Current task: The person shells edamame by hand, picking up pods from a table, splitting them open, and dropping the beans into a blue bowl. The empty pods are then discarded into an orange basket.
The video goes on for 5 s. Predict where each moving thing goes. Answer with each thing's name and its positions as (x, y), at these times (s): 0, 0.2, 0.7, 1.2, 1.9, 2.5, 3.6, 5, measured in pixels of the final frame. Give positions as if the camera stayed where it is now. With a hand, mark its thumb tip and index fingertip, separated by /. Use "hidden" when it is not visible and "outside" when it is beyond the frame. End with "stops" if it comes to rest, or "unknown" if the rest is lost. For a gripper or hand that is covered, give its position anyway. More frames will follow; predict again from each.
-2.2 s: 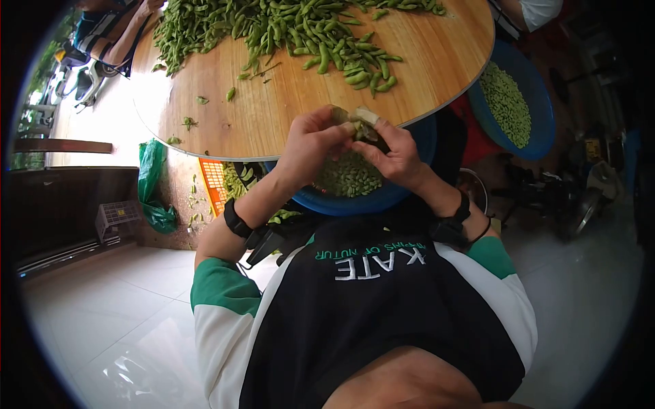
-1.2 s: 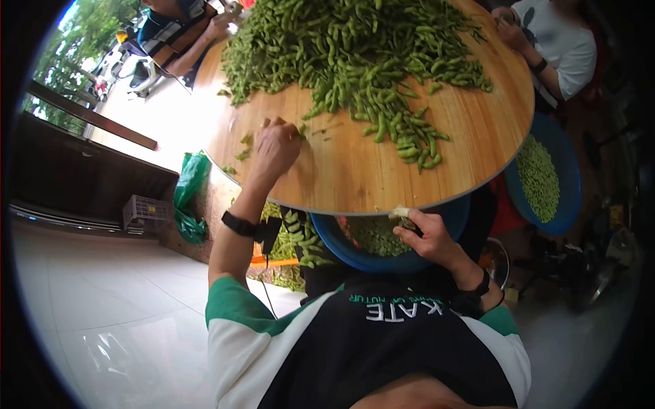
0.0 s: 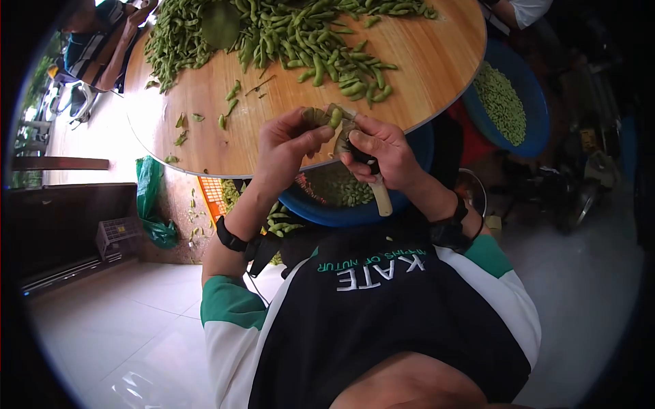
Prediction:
small knife with cream handle: (377, 184) (376, 184) (390, 188) (383, 192) hidden hidden hidden (377, 170)
short green edamame pod: (335, 118) (335, 118) (352, 135) (349, 132) hidden hidden hidden hidden
left hand: (327, 131)/(328, 125) (329, 131)/(329, 120) (335, 136)/(339, 129) (342, 135)/(337, 139) (281, 132)/(278, 123) (221, 118)/(220, 108) (247, 78)/(242, 77) (327, 100)/(328, 97)
right hand: (356, 132)/(332, 119) (357, 133)/(330, 120) (373, 142)/(348, 133) (369, 139)/(348, 124) (364, 183)/(368, 169) (364, 178)/(363, 162) (359, 177)/(355, 159) (358, 114)/(338, 101)

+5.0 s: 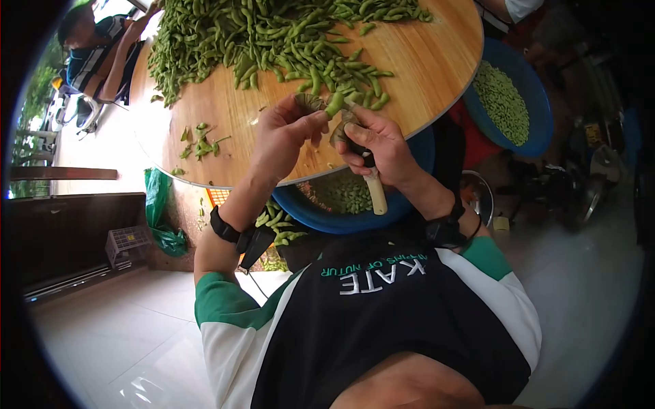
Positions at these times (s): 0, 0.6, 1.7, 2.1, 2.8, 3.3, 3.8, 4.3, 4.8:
small knife with cream handle: (372, 180) (366, 191) (376, 190) hidden hidden (376, 187) (367, 193) (363, 193) (374, 199)
green edamame pod: (335, 105) (332, 118) (338, 136) (343, 151) hidden hidden hidden hidden hidden
left hand: (321, 112)/(323, 109) (319, 132)/(320, 134) (325, 138)/(332, 141) (339, 169)/(335, 169) (232, 128)/(234, 116) (255, 90)/(251, 84) (315, 133)/(317, 137) (312, 132)/(316, 136) (328, 147)/(322, 138)
right hand: (351, 125)/(332, 113) (345, 135)/(326, 117) (350, 151)/(340, 141) (355, 163)/(356, 137) (357, 189)/(349, 176) (348, 159)/(332, 140) (341, 140)/(320, 128) (342, 138)/(320, 125) (350, 140)/(327, 127)

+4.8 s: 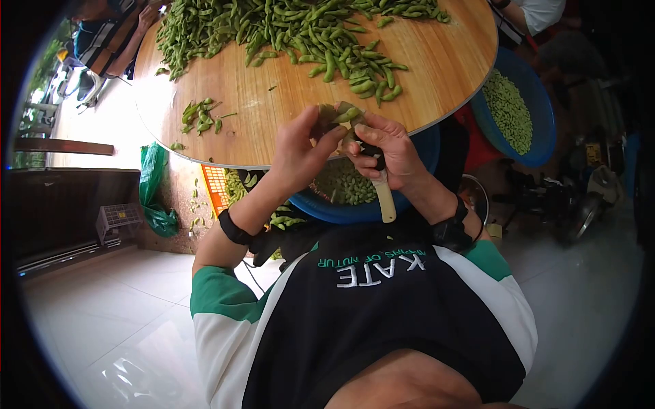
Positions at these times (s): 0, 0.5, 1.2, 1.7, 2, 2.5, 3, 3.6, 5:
small knife with cream handle: (382, 187) (397, 177) (392, 167) (384, 183) (376, 182) (390, 187) (391, 180) hidden (399, 187)
long green edamame pod: hidden hidden (347, 86) (346, 112) (348, 111) (354, 118) (357, 122) (360, 131) (362, 130)
left hand: (339, 130)/(334, 122) (237, 119)/(238, 112) (335, 96)/(344, 95) (331, 121)/(337, 121) (329, 119)/(335, 117) (346, 134)/(337, 122) (345, 118)/(350, 128) (355, 128)/(363, 123) (357, 136)/(361, 128)
right hand: (363, 125)/(341, 111) (382, 131)/(366, 113) (379, 114)/(361, 101) (365, 131)/(340, 112) (359, 130)/(339, 110) (370, 127)/(352, 116) (367, 143)/(350, 121) (371, 145)/(361, 121) (377, 145)/(358, 124)

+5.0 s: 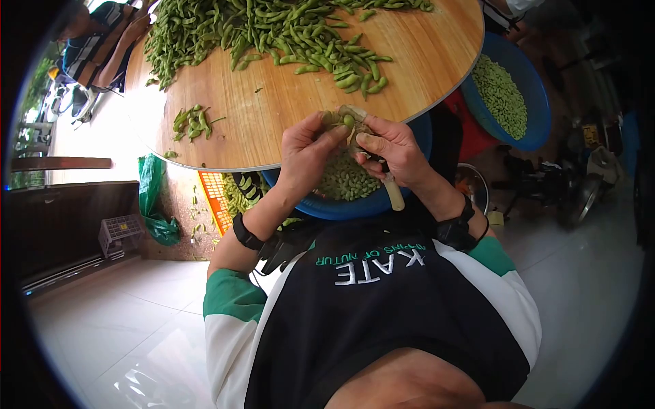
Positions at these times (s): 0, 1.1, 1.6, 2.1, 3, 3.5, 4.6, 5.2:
small knife with cream handle: (388, 179) (397, 169) (404, 171) (386, 174) (387, 186) (385, 190) hidden (406, 167)
long green edamame pod: (348, 124) (320, 119) (217, 125) stops
green edamame pod: hidden hidden hidden (352, 112) (349, 131) (349, 122) (354, 125) (370, 140)
left hand: (342, 130)/(345, 122) (317, 135)/(322, 116) (354, 84)/(357, 70) (347, 116)/(345, 107) (338, 135)/(341, 134) (344, 135)/(337, 128) (344, 128)/(347, 121) (315, 132)/(327, 121)
right hand: (362, 137)/(342, 118) (371, 135)/(366, 121) (385, 133)/(375, 123) (371, 127)/(353, 108) (370, 145)/(349, 128) (370, 135)/(347, 126) (362, 137)/(362, 120) (385, 131)/(379, 128)

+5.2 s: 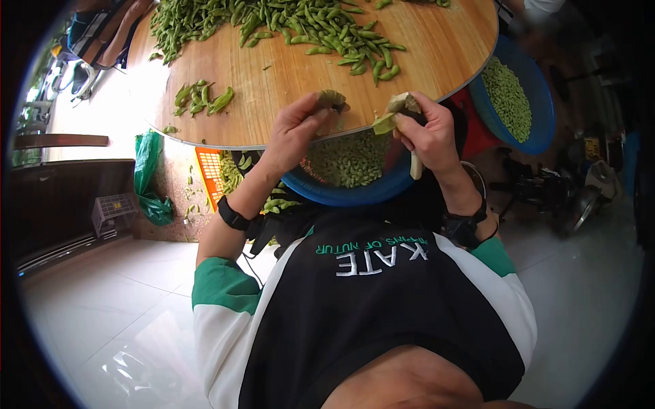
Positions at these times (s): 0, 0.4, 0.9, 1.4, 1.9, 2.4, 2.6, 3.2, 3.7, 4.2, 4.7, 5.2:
small knife with cream handle: (416, 155) (406, 156) (414, 157) (421, 158) (396, 163) (393, 160) (392, 159) (396, 160) (400, 166) (393, 165) (395, 157) hidden
green edamame pod: (384, 124) (368, 126) (205, 51) hidden hidden hidden hidden hidden hidden hidden hidden hidden
small green edamame pod: hidden hidden hidden (397, 84) (369, 95) (357, 110) (369, 110) (361, 105) (362, 109) (357, 110) (330, 100) hidden
handful of empty edamame pods: (195, 98) (195, 98) (195, 98) (195, 98) (195, 98) (195, 98) (195, 98) (195, 98) (195, 98) (195, 98) (195, 98) (172, 92)
left hand: (324, 112)/(338, 102) (351, 135)/(352, 116) (345, 80)/(350, 67) (393, 90)/(393, 88) (362, 103)/(364, 98) (345, 109)/(347, 109) (358, 119)/(356, 118) (358, 110)/(360, 97) (356, 117)/(356, 116) (349, 111)/(351, 109) (326, 113)/(329, 103) (192, 87)/(187, 79)
right hand: (397, 117)/(391, 113) (386, 116)/(380, 108) (363, 148)/(357, 142) (419, 104)/(406, 87) (379, 115)/(364, 95) (363, 131)/(357, 100) (373, 117)/(362, 104) (380, 105)/(366, 105) (379, 121)/(357, 109) (374, 121)/(358, 107) (375, 128)/(367, 111) (380, 133)/(376, 121)

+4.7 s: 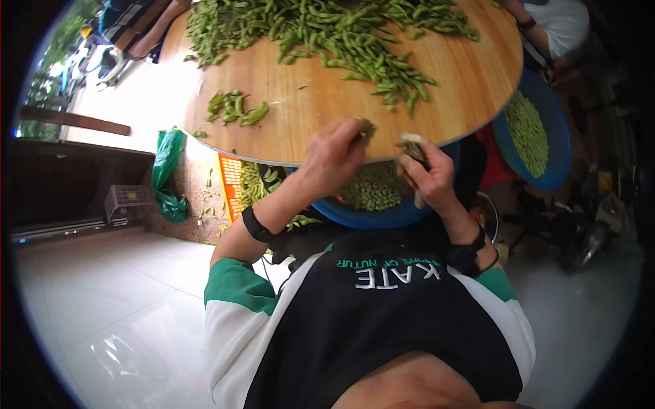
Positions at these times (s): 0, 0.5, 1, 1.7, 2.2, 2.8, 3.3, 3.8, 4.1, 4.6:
small knife with cream handle: (419, 189) hidden hidden (450, 191) (449, 193) (444, 192) (419, 201) (410, 209) (408, 209) (415, 198)
curved green edamame pod: (411, 102) (411, 102) (411, 102) (411, 102) (411, 102) (422, 105) (399, 129) (391, 141) (386, 135) (387, 136)
handful of empty edamame pods: (229, 107) (207, 98) (211, 83) hidden hidden hidden hidden hidden hidden hidden
left hand: (359, 141)/(363, 132) (227, 95)/(223, 87) (230, 86)/(226, 81) (401, 104)/(405, 95) (384, 173)/(383, 165) (414, 110)/(409, 101) (389, 138)/(387, 141) (372, 141)/(375, 143) (373, 144)/(368, 142) (380, 142)/(378, 153)
right hand: (402, 160)/(397, 142) (407, 164)/(404, 153) (409, 162)/(407, 150) (442, 153)/(437, 143) (442, 151)/(435, 144) (445, 142)/(433, 130) (416, 149)/(396, 135) (407, 155)/(385, 147) (403, 148)/(382, 138) (395, 155)/(393, 134)

